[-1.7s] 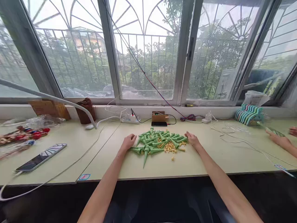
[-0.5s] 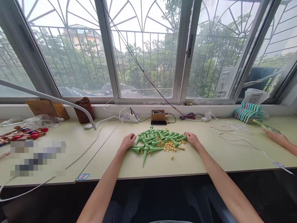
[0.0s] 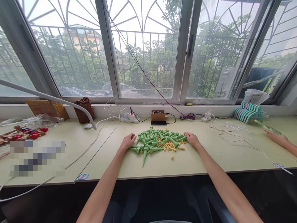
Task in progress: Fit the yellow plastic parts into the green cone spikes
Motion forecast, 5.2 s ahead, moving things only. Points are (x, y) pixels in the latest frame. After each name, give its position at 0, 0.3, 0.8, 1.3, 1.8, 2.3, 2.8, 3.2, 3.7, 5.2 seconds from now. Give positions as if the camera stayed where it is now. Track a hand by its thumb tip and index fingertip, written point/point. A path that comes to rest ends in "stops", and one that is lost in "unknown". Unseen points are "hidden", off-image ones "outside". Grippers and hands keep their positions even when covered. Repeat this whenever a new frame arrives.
green cone spike: (145, 155) (145, 155) (145, 155) (145, 155) (145, 155) (145, 155) (145, 151) (143, 143) hidden hidden
left hand: (136, 137)/(136, 137) (136, 137)/(137, 137) (136, 137)/(137, 137) (136, 136)/(137, 137) (148, 145)/(149, 142) (150, 149)/(148, 145) (145, 154)/(142, 158) (144, 139)/(142, 142) (148, 127)/(147, 128) (147, 129)/(147, 130)
right hand: (185, 133)/(183, 135) (186, 133)/(183, 135) (185, 132)/(183, 135) (185, 131)/(182, 134) (185, 131)/(184, 136) (186, 131)/(184, 135) (186, 131)/(184, 136) (186, 131)/(184, 136) (180, 128)/(179, 129) (181, 142)/(180, 143)

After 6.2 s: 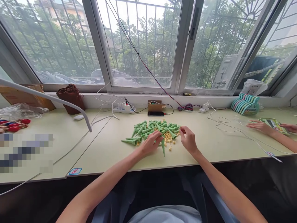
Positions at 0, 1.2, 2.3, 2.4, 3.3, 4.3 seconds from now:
green cone spike: (163, 145) (159, 143) (160, 143) (160, 143) (162, 141) (162, 137)
left hand: (162, 138)/(162, 140) (158, 135)/(156, 137) (159, 135)/(157, 138) (159, 135)/(157, 138) (162, 133)/(158, 137) (160, 133)/(159, 133)
right hand: (180, 131)/(179, 130) (166, 136)/(161, 134) (169, 125)/(167, 125) (170, 125)/(168, 124) (166, 129)/(164, 130) (167, 128)/(164, 130)

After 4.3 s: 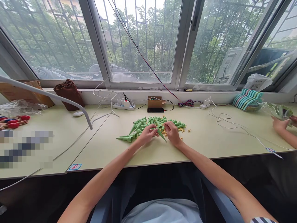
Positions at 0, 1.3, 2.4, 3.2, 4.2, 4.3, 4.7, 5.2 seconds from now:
green cone spike: (161, 134) (159, 139) stops
small yellow plastic part: (164, 125) (161, 127) (161, 128) (161, 129) stops
right hand: (166, 125)/(163, 127) (163, 127)/(162, 128) (162, 128)/(161, 130) (163, 128)/(161, 130) (161, 129)/(160, 131) stops

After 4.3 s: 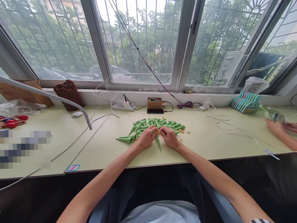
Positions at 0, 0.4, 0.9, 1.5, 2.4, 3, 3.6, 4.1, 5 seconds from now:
left hand: (158, 132)/(159, 132) (158, 132)/(159, 134) (158, 132)/(159, 134) (157, 131)/(158, 132) (157, 131)/(158, 132) (153, 137)/(159, 137) (154, 140)/(162, 137) (156, 140)/(161, 139) (158, 137)/(155, 138)

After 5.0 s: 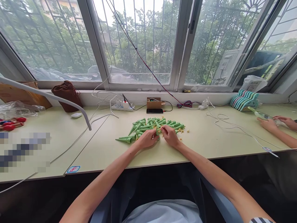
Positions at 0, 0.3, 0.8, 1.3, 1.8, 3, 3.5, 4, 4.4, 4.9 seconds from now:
left hand: (157, 136)/(155, 138) (158, 136)/(155, 139) (158, 136)/(154, 138) (158, 135)/(156, 137) (157, 134)/(155, 137) (158, 134)/(155, 136) (158, 134)/(156, 137) (160, 134)/(158, 135) (157, 128)/(156, 138) (159, 130)/(158, 141)
right hand: (162, 129)/(161, 131) (162, 129)/(161, 132) (162, 129)/(162, 132) (164, 131)/(164, 134) (162, 132)/(163, 136) (162, 133)/(163, 137) (162, 132)/(163, 137) (162, 132)/(163, 136) stops

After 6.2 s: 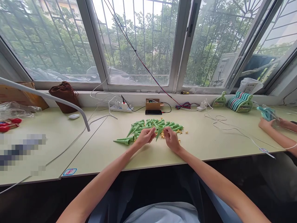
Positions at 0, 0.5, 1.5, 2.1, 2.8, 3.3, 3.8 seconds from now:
left hand: (156, 128)/(154, 138) (156, 128)/(156, 144) (156, 128)/(160, 140) (160, 135)/(160, 137) (160, 138)/(157, 138) (159, 137)/(156, 138) (159, 137)/(158, 135)

